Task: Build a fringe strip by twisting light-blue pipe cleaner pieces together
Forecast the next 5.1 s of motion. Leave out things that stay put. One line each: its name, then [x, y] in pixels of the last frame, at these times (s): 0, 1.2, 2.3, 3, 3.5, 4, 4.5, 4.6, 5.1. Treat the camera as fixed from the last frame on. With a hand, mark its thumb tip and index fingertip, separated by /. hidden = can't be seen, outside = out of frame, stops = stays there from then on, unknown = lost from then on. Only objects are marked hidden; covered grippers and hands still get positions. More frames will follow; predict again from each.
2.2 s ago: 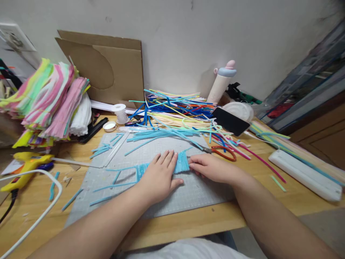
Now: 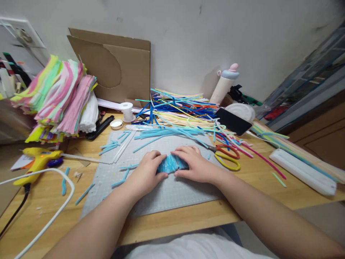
light-blue pipe cleaner fringe strip: [171, 164] [170, 165] [181, 159] [185, 159] [185, 158] [180, 160] [180, 159] [180, 159] [178, 161]
left hand: [167, 174]/[168, 156] [165, 177]/[167, 159] [162, 173]/[160, 174] [163, 172]/[161, 170] [158, 162]/[159, 165] [148, 161]/[151, 163] [181, 183]/[177, 158] [181, 185]/[176, 158] [174, 169]/[174, 153]
right hand: [175, 174]/[171, 154] [168, 177]/[162, 159] [170, 175]/[165, 156] [166, 175]/[163, 152] [165, 172]/[161, 159] [190, 142]/[185, 132] [180, 170]/[182, 149] [180, 172]/[181, 151] [204, 155]/[201, 158]

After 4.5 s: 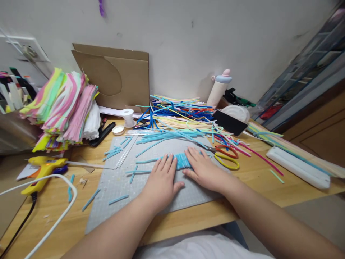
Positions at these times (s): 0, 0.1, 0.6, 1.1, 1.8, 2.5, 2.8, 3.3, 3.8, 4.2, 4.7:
light-blue pipe cleaner fringe strip: [182, 161] [181, 161] [180, 163] [164, 166] [163, 170] [163, 171] [163, 171] [163, 172] [168, 168] [174, 169] [174, 170]
left hand: [185, 184]/[179, 160] [185, 186]/[178, 160] [176, 171]/[176, 156] [193, 171]/[186, 152] [185, 154]/[186, 158] [186, 155]/[184, 160] [186, 156]/[184, 160] [186, 157]/[184, 161] [168, 155]/[167, 150] [171, 180]/[171, 162] [178, 178]/[174, 163]
right hand: [183, 171]/[183, 151] [183, 174]/[182, 153] [205, 156]/[202, 159] [191, 154]/[193, 159] [189, 154]/[189, 158] [188, 154]/[190, 159] [188, 155]/[192, 159] [189, 156]/[193, 160] [192, 153]/[189, 149] [181, 179]/[176, 160] [179, 178]/[174, 163]

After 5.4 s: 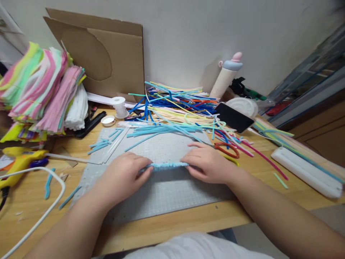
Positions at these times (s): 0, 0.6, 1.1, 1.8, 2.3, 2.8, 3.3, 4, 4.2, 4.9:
light-blue pipe cleaner fringe strip: [167, 165] [172, 172] [170, 173] [167, 172] [175, 160] [152, 178] [157, 180] [156, 171] [146, 165] [142, 174]
left hand: [153, 169]/[154, 168] [165, 174]/[163, 156] [176, 202]/[174, 172] [144, 183]/[142, 177] [119, 134]/[136, 140] [158, 164]/[159, 156] [157, 170]/[164, 164] [142, 195]/[154, 160] [173, 174]/[173, 149] [174, 185]/[176, 163]
right hand: [188, 168]/[180, 166] [182, 174]/[175, 152] unknown

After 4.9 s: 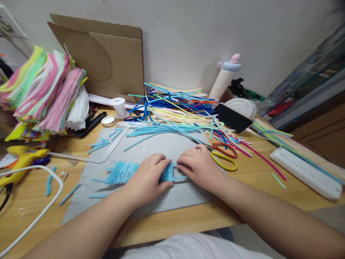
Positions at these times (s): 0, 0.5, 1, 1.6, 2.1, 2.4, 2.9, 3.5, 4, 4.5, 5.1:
light-blue pipe cleaner fringe strip: [140, 173] [140, 173] [145, 161] [167, 155] [178, 147] [163, 158] [162, 156] [158, 158] [159, 157] [160, 156] [163, 151]
left hand: [171, 184]/[173, 163] [174, 187]/[175, 166] [173, 181]/[188, 165] [185, 207]/[207, 205] [161, 158]/[162, 158] [137, 154]/[140, 151] [160, 193]/[167, 167] [191, 160]/[190, 147] [191, 159]/[191, 147] [188, 161]/[189, 146] [173, 182]/[189, 157]
right hand: [179, 165]/[178, 166] [176, 166]/[175, 167] [177, 180]/[168, 172] [174, 168]/[174, 168] [173, 164]/[167, 157] [199, 166]/[208, 174] [190, 152]/[187, 154] [190, 158]/[192, 161] stops

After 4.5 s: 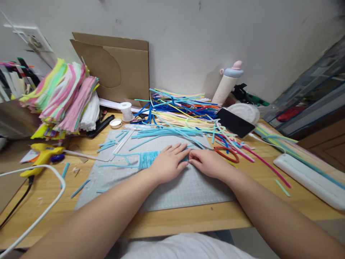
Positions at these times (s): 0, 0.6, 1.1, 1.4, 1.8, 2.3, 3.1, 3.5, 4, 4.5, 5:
light-blue pipe cleaner fringe strip: [162, 158] [165, 153] [166, 152] [166, 151] [166, 152] [166, 152] [161, 156] stops
left hand: [188, 163]/[190, 149] [173, 182]/[189, 158] [177, 180]/[191, 158] [178, 179]/[190, 159] [178, 180]/[191, 159] [177, 179]/[191, 160] [138, 171]/[134, 172] [137, 182]/[136, 182] [136, 186]/[138, 190] [141, 183]/[141, 177] [117, 186]/[131, 181]
right hand: [191, 160]/[192, 163] [190, 160]/[192, 162] [190, 156]/[191, 159] [191, 156]/[192, 159] [195, 153]/[195, 157] [194, 153]/[193, 154] [193, 150]/[189, 147] [149, 178]/[141, 162] [145, 178]/[139, 166] [145, 178]/[139, 166] unknown

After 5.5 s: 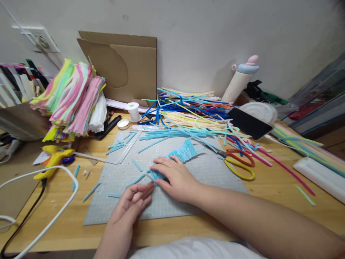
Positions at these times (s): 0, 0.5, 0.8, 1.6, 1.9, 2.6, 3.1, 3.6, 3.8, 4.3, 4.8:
light-blue pipe cleaner fringe strip: [174, 159] [174, 159] [180, 163] [191, 165] [189, 167] [190, 169] stops
left hand: [144, 195]/[147, 191] [148, 212]/[155, 193] [129, 194]/[133, 187] [160, 158]/[158, 148] [164, 159]/[163, 160] [169, 161]/[168, 161] [170, 161]/[170, 167] [173, 167]/[167, 172] [174, 168]/[168, 172] [173, 167]/[168, 173] [173, 167]/[167, 176]
right hand: [157, 181]/[150, 169] [158, 181]/[150, 169] [161, 182]/[156, 166] [178, 151]/[177, 149] [175, 157]/[174, 153] [172, 155]/[171, 154] [172, 158]/[172, 156] stops

